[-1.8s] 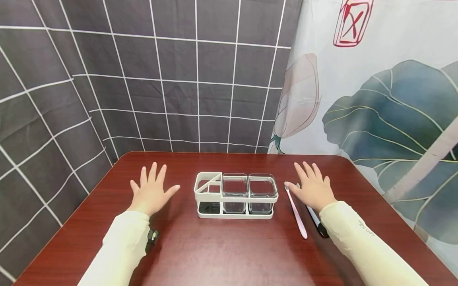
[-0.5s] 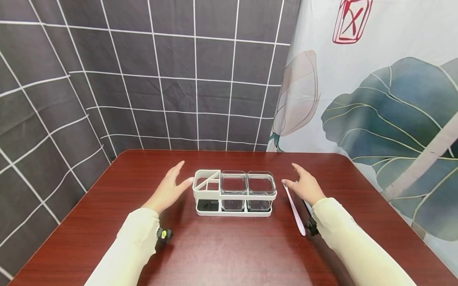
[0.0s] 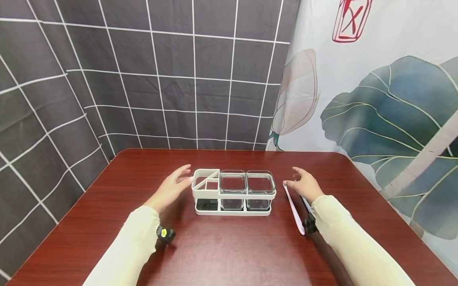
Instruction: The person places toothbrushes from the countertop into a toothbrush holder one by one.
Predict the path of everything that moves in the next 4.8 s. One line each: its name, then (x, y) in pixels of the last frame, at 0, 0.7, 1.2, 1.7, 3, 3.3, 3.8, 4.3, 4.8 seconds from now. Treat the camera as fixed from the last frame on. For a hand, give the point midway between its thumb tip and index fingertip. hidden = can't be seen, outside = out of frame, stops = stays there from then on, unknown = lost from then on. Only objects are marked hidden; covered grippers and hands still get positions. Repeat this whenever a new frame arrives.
pink toothbrush: (294, 208) (294, 208) (294, 208) (293, 207) (295, 202) (295, 194) (296, 178) (293, 164) (286, 152)
right hand: (293, 176) (294, 184) (294, 189) (292, 191) (292, 186) (294, 176) (298, 157) (298, 142) (289, 130)

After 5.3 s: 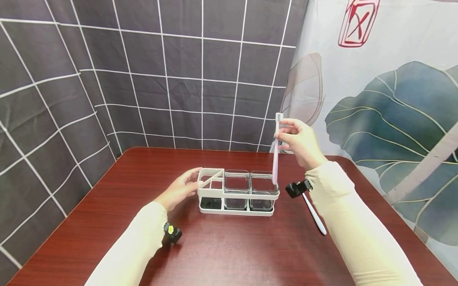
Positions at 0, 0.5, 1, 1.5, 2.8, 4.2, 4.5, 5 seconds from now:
pink toothbrush: (276, 149) (259, 144) (240, 149) (229, 152) (214, 174) (214, 182) stops
right hand: (279, 128) (264, 126) (247, 131) (236, 136) (215, 160) (213, 168) (213, 168) (220, 163)

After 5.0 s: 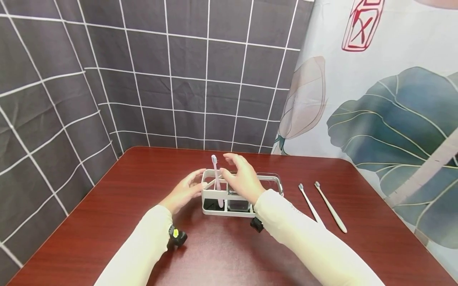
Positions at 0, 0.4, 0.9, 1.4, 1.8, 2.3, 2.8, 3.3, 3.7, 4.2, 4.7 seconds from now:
right hand: (224, 163) (237, 166) (261, 164) (280, 163) (293, 165) (301, 170) (308, 177) (310, 185) (310, 188) (309, 192) (309, 194)

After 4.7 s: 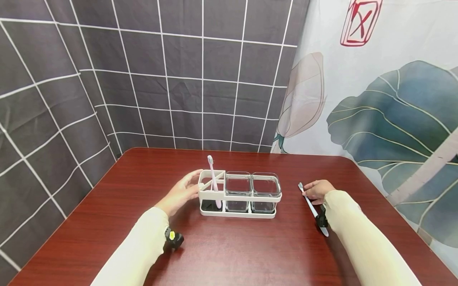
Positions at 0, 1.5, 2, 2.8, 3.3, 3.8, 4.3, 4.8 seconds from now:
light blue toothbrush: (313, 210) (313, 208) (311, 197) (302, 174) (298, 159) (283, 148) (269, 141) (254, 142)
right hand: (308, 193) (308, 192) (306, 180) (303, 152) (301, 135) (289, 124) (277, 119) (264, 121)

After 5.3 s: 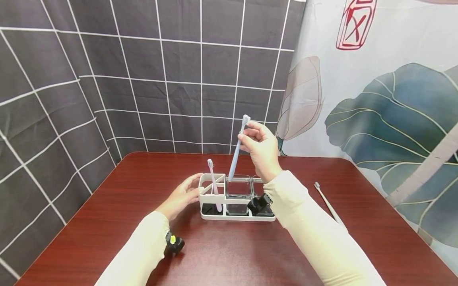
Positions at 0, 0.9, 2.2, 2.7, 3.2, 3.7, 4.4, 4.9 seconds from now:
light blue toothbrush: (238, 148) (222, 166) (221, 187) stops
right hand: (245, 130) (225, 150) (222, 172) (221, 173) (220, 173) (229, 165) (263, 161) (280, 162)

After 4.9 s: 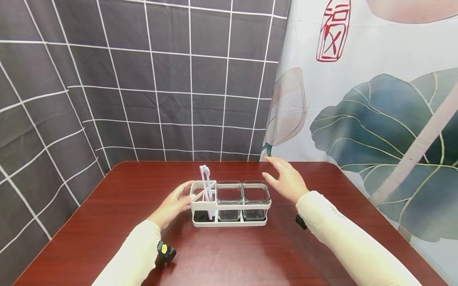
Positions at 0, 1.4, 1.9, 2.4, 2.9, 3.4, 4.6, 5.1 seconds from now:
right hand: (267, 167) (301, 171) (311, 179) (315, 185) unknown

